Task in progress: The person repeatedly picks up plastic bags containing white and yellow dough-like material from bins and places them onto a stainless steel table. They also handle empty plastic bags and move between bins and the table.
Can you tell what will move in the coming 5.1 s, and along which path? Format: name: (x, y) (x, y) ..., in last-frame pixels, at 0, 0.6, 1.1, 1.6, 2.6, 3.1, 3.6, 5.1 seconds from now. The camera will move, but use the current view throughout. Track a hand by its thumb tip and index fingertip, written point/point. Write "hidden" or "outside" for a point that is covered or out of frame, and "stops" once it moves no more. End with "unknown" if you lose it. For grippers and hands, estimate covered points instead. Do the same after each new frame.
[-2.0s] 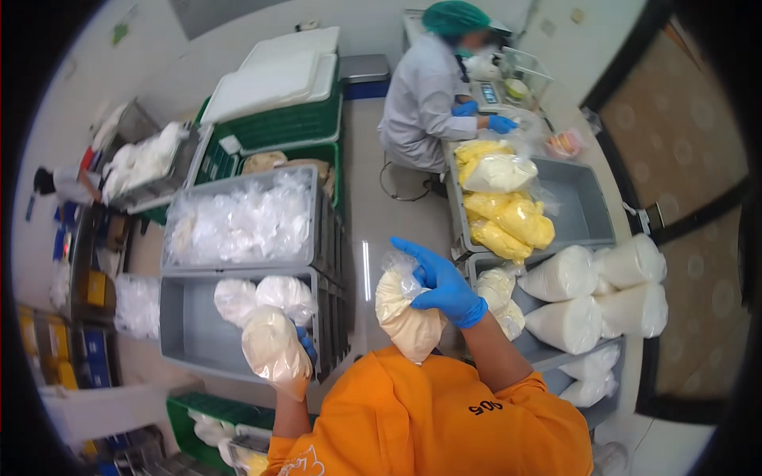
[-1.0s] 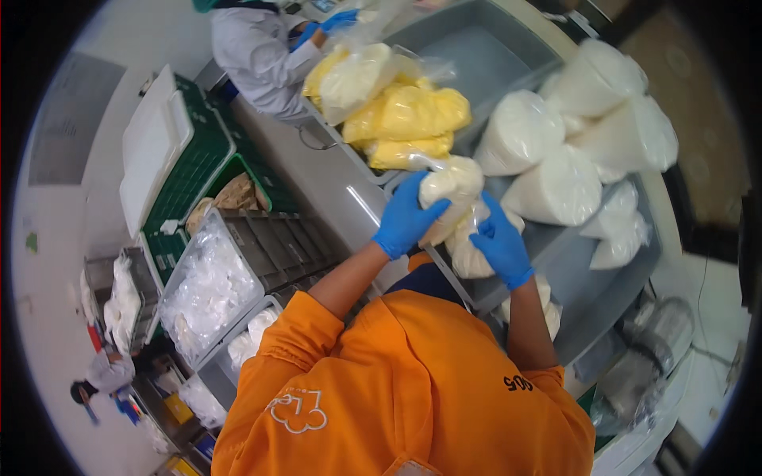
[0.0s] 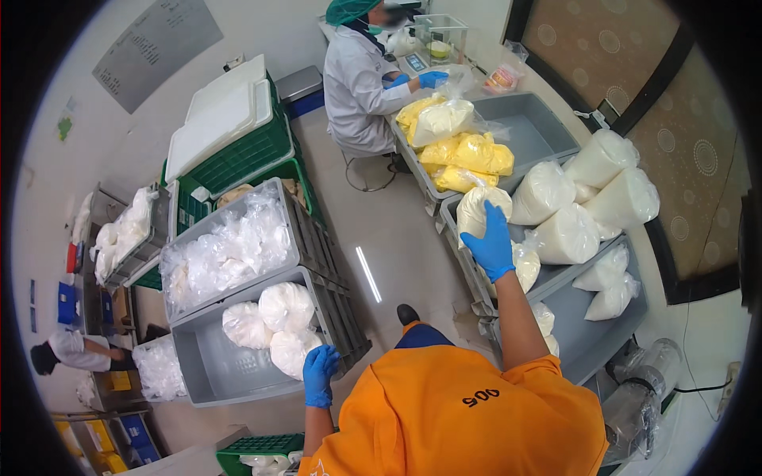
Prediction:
knotted bag of cream powder: (480, 214) (534, 199) (523, 125) (484, 139) stops
knotted bag of cream powder: (522, 265) (522, 265) (522, 265) (522, 265) (549, 264) (337, 269) (317, 271) (529, 233)
small knotted bag of cream powder: (502, 252) (502, 252) (502, 252) (502, 252) (502, 252) (502, 252) (516, 252) (496, 268)
left hand: (323, 349)/(325, 345) (331, 285)/(335, 280) (329, 264)/(338, 260) (327, 267)/(335, 265) (373, 259)/(386, 260) (338, 242)/(348, 246) (314, 251)/(322, 251) (419, 223)/(421, 213)
right hand: (462, 234)/(487, 200) (558, 216)/(548, 199) (536, 146)/(529, 134) (498, 176)/(498, 180) (565, 264)/(558, 248) (473, 250)/(483, 234) (528, 257)/(523, 247) (530, 244)/(536, 236)

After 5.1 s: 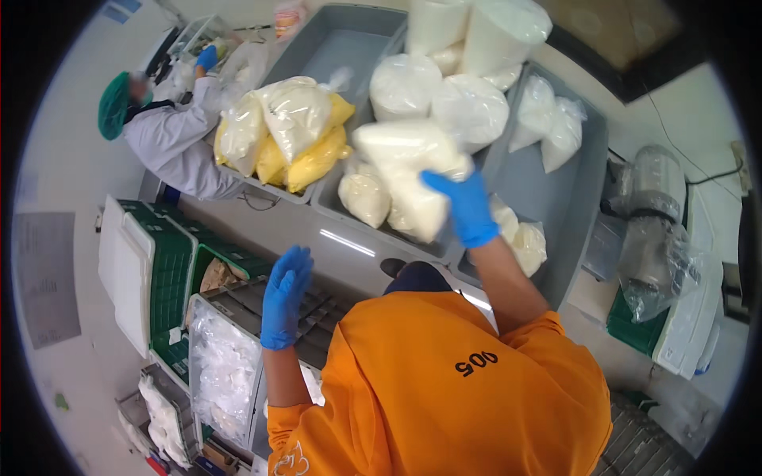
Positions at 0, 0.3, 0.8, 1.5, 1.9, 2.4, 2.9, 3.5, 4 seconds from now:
knotted bag of cream powder: (411, 167) (382, 177) (378, 185) (378, 185) (378, 185) (378, 185) (378, 185) (378, 185) hidden
knotted bag of pale yellow powder: (529, 246) (529, 246) (529, 246) (521, 241) (528, 240) (523, 223) (523, 223) hidden hidden
left hand: (296, 268)/(297, 243) (285, 330)/(290, 313) (330, 396)/(335, 380) (352, 405)/(357, 392) (351, 391)/(358, 378) (361, 388)/(365, 379) (387, 414)/(390, 408) (331, 458)/(333, 441) (320, 461)/(320, 457)
right hand: (417, 186)/(421, 164) (398, 223)/(399, 185) (387, 342)/(374, 318) (506, 259)/(520, 219) (546, 235)/(546, 218) (440, 233)/(436, 207) (348, 384)/(327, 351) (362, 339)/(348, 321) (354, 338)/(350, 318)

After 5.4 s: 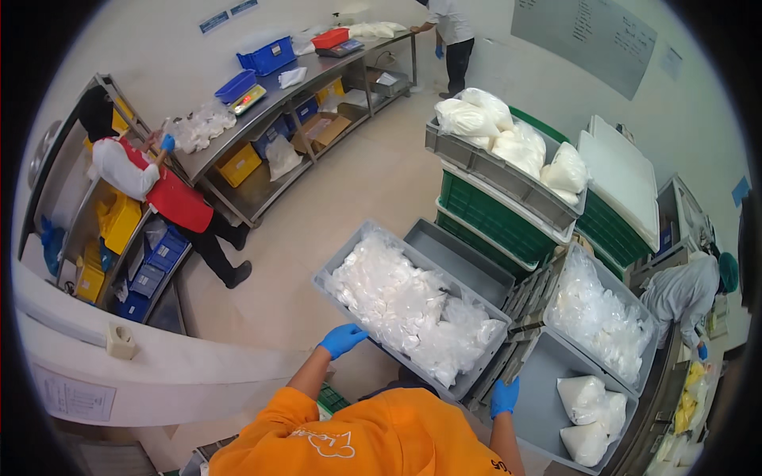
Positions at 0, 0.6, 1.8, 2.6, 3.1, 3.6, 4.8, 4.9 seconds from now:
large labelled bag of white flour: hidden hidden hidden (341, 36) (341, 36) (341, 36) (370, 19) (370, 24)
left hand: (367, 335)/(359, 340) (283, 300)/(283, 308) (297, 192)/(295, 197) (382, 118)/(381, 125) (392, 87)/(389, 93) (379, 36)/(374, 40) (364, 9)/(362, 12) (356, 18)/(353, 21)
right hand: (500, 380)/(514, 369) (503, 399)/(507, 401) (376, 240)/(406, 246) (431, 67)/(430, 72) (456, 84)/(458, 86) (461, 66)/(463, 69) (370, 14)/(368, 13) (373, 18)/(372, 18)

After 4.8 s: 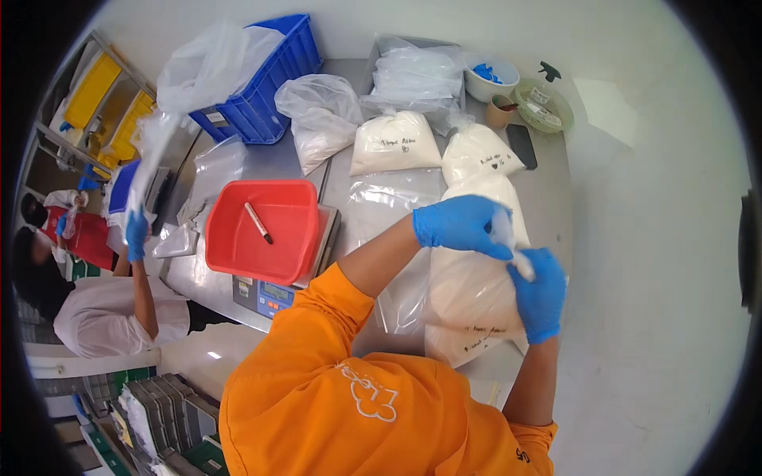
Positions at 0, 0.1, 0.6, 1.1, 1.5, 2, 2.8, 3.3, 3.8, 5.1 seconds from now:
large labelled bag of white flour: (474, 283) (473, 279) (474, 311) (464, 298) (476, 281) (429, 342) (190, 411) (125, 402) (99, 391) (128, 472)
large labelled bag of white flour: (395, 144) (395, 144) (399, 151) (415, 171) (355, 432) (284, 459) outside (219, 446) (165, 411) (103, 420)
left hand: (506, 246)/(496, 233) (482, 203)/(472, 195) (404, 131)/(384, 120) (424, 146)/(420, 135) (287, 440)/(264, 415) (292, 471)/(284, 466) (299, 471)/(302, 469) (223, 428)/(229, 428) (170, 408)/(175, 411) (97, 412)/(96, 413)
right hand: (509, 268)/(518, 255) (512, 273)/(516, 267) (499, 324)/(510, 310) (487, 288)/(495, 273) (499, 273)/(502, 259) (425, 346)/(426, 331) (180, 403)/(178, 400) (122, 396)/(122, 396) (100, 390)/(101, 390) outside

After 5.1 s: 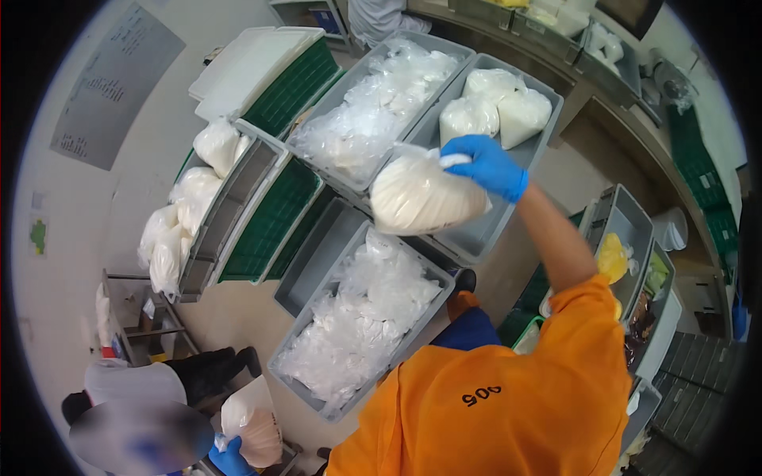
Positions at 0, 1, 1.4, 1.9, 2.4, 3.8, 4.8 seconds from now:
knotted bag of cream powder: hidden (546, 16) (546, 16) (546, 16) (546, 16) (565, 20) (547, 32)
large labelled bag of white flour: (426, 194) (525, 115) (525, 115) (525, 115) (525, 115) hidden hidden
large labelled bag of white flour: (252, 425) (534, 199) (561, 75) (511, 92) (518, 80) (546, 34) (546, 34)
left hand: (235, 443)/(223, 443) (500, 220)/(474, 196) (528, 58)/(510, 44) (476, 107)/(445, 105) (515, 115)/(486, 94) (548, 20)/(544, 22) (545, 21)/(534, 27)
right hand: (449, 172)/(444, 162) (504, 190)/(470, 165) (558, 127)/(520, 115) (561, 124)/(553, 120) (534, 140)/(519, 108) (574, 9)/(564, 9) (565, 11)/(560, 10)

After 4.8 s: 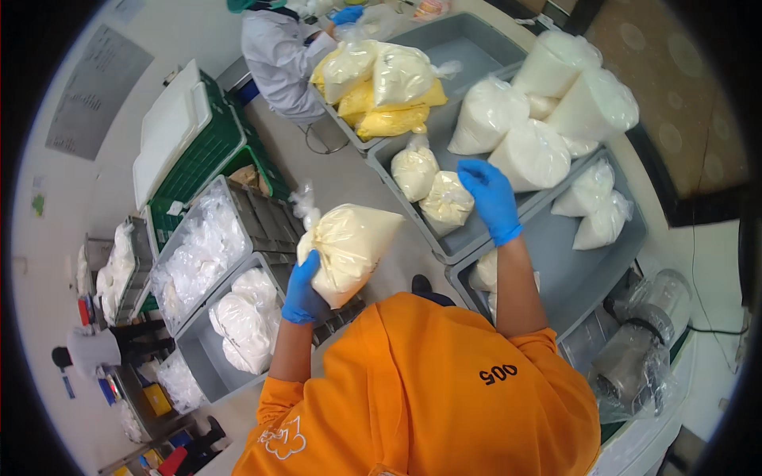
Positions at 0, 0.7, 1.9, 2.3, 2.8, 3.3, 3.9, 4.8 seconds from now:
knotted bag of cream powder: (348, 250) (428, 184) (438, 181) (438, 181) (438, 181) (438, 181) (438, 181) hidden
knotted bag of pale yellow powder: (515, 299) (515, 299) (570, 313) (580, 313) (538, 297) (534, 293) (544, 290) (323, 328)
labelled bag of cream powder: (485, 273) (485, 273) (530, 275) (527, 263) (500, 263) (500, 262) (519, 278) (215, 377)
left hand: (316, 253)/(327, 235) (403, 175)/(398, 160) (532, 252)/(539, 247) (530, 228)/(535, 226) (497, 274)/(502, 253) (496, 281)/(503, 256) (526, 267)/(527, 249) (203, 394)/(197, 390)
right hand: (463, 176)/(462, 166) (586, 279)/(582, 271) (585, 329)/(591, 325) (599, 330)/(605, 324) (492, 310)/(498, 296) (513, 285)/(520, 276) (514, 273)/(520, 267) (293, 355)/(291, 259)

